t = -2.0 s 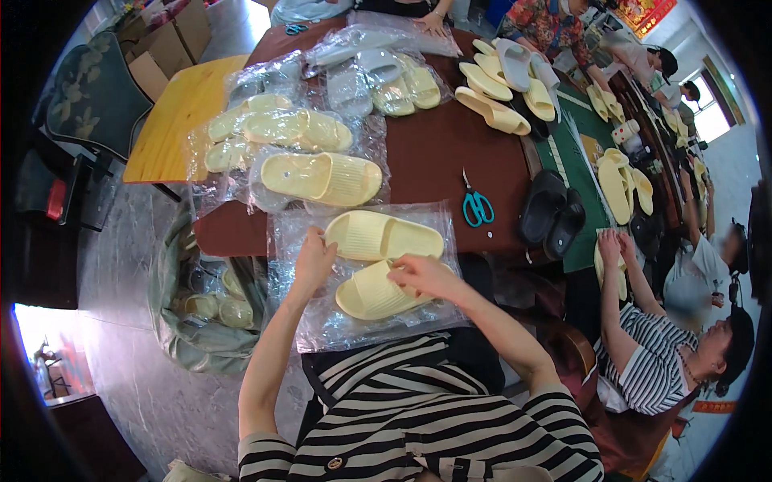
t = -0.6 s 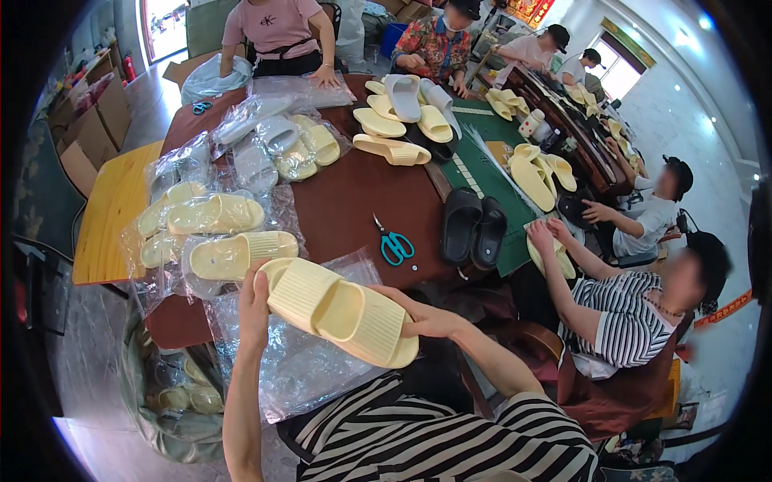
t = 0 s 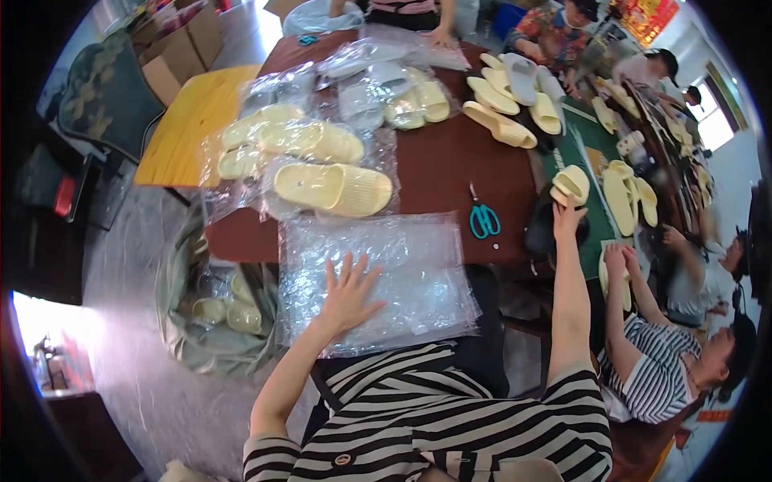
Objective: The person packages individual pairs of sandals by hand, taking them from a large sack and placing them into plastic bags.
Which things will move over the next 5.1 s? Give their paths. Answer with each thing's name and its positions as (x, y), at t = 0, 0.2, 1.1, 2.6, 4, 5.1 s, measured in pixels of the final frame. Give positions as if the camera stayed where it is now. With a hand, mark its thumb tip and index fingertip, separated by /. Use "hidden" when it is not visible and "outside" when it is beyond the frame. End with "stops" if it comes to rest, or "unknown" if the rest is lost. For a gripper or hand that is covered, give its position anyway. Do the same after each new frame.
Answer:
pair of yellow sandals: (571, 186) (557, 180) (608, 262) stops
pair of yellow sandals: (333, 188) (333, 188) (319, 191) (379, 278) (385, 276) (393, 276)
left hand: (380, 305)/(374, 269) (381, 310)/(377, 272) (389, 309)/(383, 272) (308, 278)/(312, 270) (304, 283)/(309, 270) (313, 288)/(306, 264)
right hand: (563, 195)/(578, 201) (533, 202)/(545, 197) (346, 194)/(337, 191) (440, 277)/(434, 260) (429, 294)/(421, 268) (434, 292)/(427, 272)

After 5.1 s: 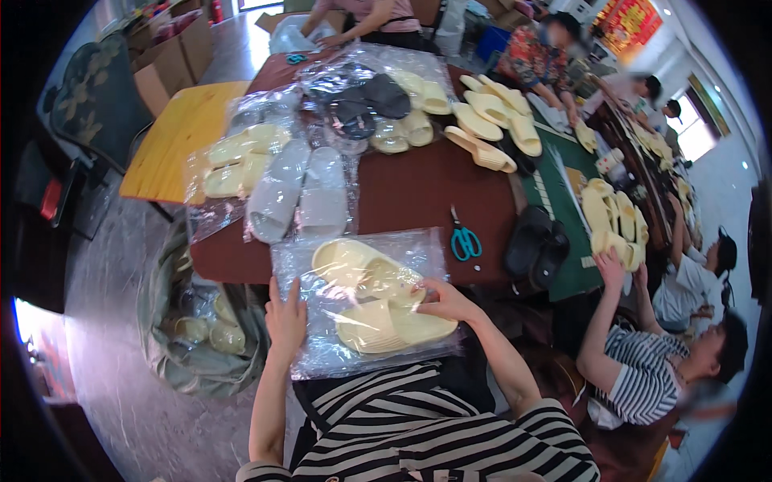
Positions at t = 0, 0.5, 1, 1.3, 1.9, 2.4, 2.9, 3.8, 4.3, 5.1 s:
pair of yellow sandals: (381, 296) (519, 255) (535, 211) (521, 208) stops
pair of light grey sandals: (299, 190) (299, 190) (299, 190) (299, 190) (299, 190) (297, 194) (311, 188) (350, 286) (349, 285) (362, 288)
left hand: (302, 306)/(295, 282) (297, 304)/(291, 280) (294, 302)/(284, 280) (311, 306)/(299, 280) (339, 322)/(326, 277) (341, 323)/(327, 280) (337, 317)/(323, 279) (293, 290)/(290, 279) (297, 295)/(282, 274) (283, 289)/(283, 275)
right hand: (422, 313)/(415, 293) (535, 291)/(541, 276) (531, 219)/(546, 219) (521, 227)/(530, 217) (392, 274)/(383, 255) (326, 218)/(322, 191) (337, 177)/(349, 156) (421, 269)/(416, 265) (438, 263)/(435, 260) (390, 301)/(378, 268)

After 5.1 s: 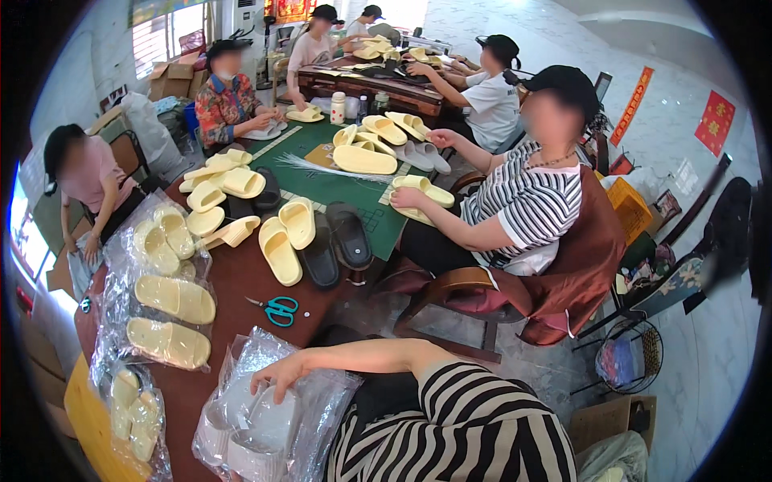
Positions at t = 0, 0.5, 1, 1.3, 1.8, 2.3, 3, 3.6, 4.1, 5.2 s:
pair of light grey sandals: (253, 422) (271, 425) (280, 414) (281, 416) (315, 341) (300, 206) (282, 213) stops
left hand: (238, 467)/(231, 457) (252, 474)/(232, 471) outside/(233, 470) (256, 457)/(235, 449) (262, 454)/(237, 446) (262, 454)/(238, 446) (258, 451)/(230, 443) (249, 435)/(225, 427) (245, 439)/(225, 428) (138, 427)/(141, 429)
right hand: (282, 406)/(254, 394) (306, 400)/(285, 396) (302, 379)/(287, 375) (301, 383)/(287, 378) (342, 310)/(333, 304) (327, 210)/(330, 201) (258, 317)/(242, 306) (318, 452)/(295, 455) (299, 468)/(287, 471) (258, 424)/(238, 420)

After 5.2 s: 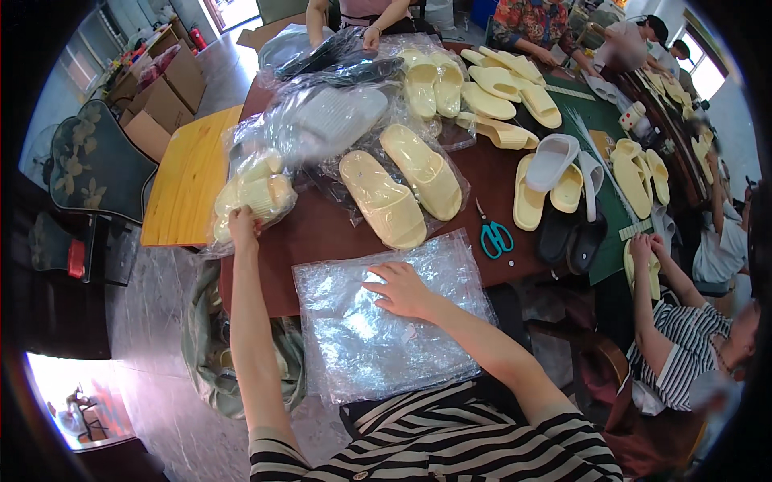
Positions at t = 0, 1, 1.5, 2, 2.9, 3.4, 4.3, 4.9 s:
pair of yellow sandals: (255, 198) (360, 339) (385, 322) (383, 315) (379, 315) (379, 314) (394, 306) (408, 308)
left hand: (250, 205)/(249, 207) (330, 310)/(320, 302) (354, 325)/(358, 303) (340, 344)/(321, 323) (325, 336)/(325, 330) (329, 337)/(328, 327) (306, 338)/(303, 325) (326, 319)/(321, 296)
right hand: (379, 303)/(366, 285) (500, 251)/(438, 248) (510, 300)/(506, 286) (440, 305)/(441, 303) (458, 242)/(449, 247) (439, 301)/(427, 275) (441, 313)/(428, 300) (446, 312)/(435, 284)

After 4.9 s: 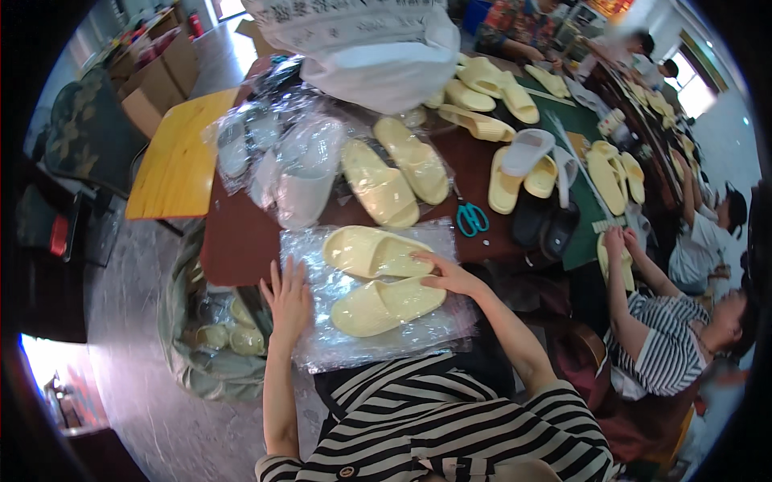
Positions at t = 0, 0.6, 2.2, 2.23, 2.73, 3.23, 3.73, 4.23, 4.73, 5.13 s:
pair of yellow sandals: (385, 280) (489, 260) (565, 154) (567, 147) (541, 142) stops
left hand: (304, 289)/(301, 265) (318, 296)/(309, 270) (321, 300)/(310, 272) (321, 300)/(310, 272) (323, 297)/(311, 269) (323, 302)/(311, 272) (311, 299)/(304, 270) (308, 295)/(302, 268) unknown
right hand: (422, 284)/(412, 257) (525, 285)/(526, 257) (579, 182)/(585, 179) (579, 175)/(585, 173) (534, 162)/(550, 151) (390, 324)/(372, 300) (415, 264)/(412, 236) stops

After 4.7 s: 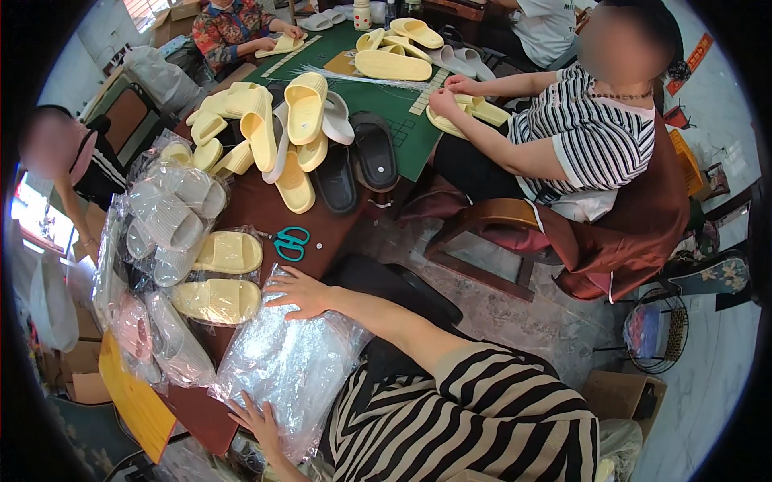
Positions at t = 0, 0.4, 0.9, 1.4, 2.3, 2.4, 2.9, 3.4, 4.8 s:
right hand: (290, 320)/(267, 307) (291, 318)/(268, 305) (292, 317)/(268, 305) (294, 317)/(269, 305) (293, 315)/(269, 304) (293, 314)/(271, 302) (311, 313)/(312, 284) (324, 334)/(310, 298) (308, 370)/(271, 357)

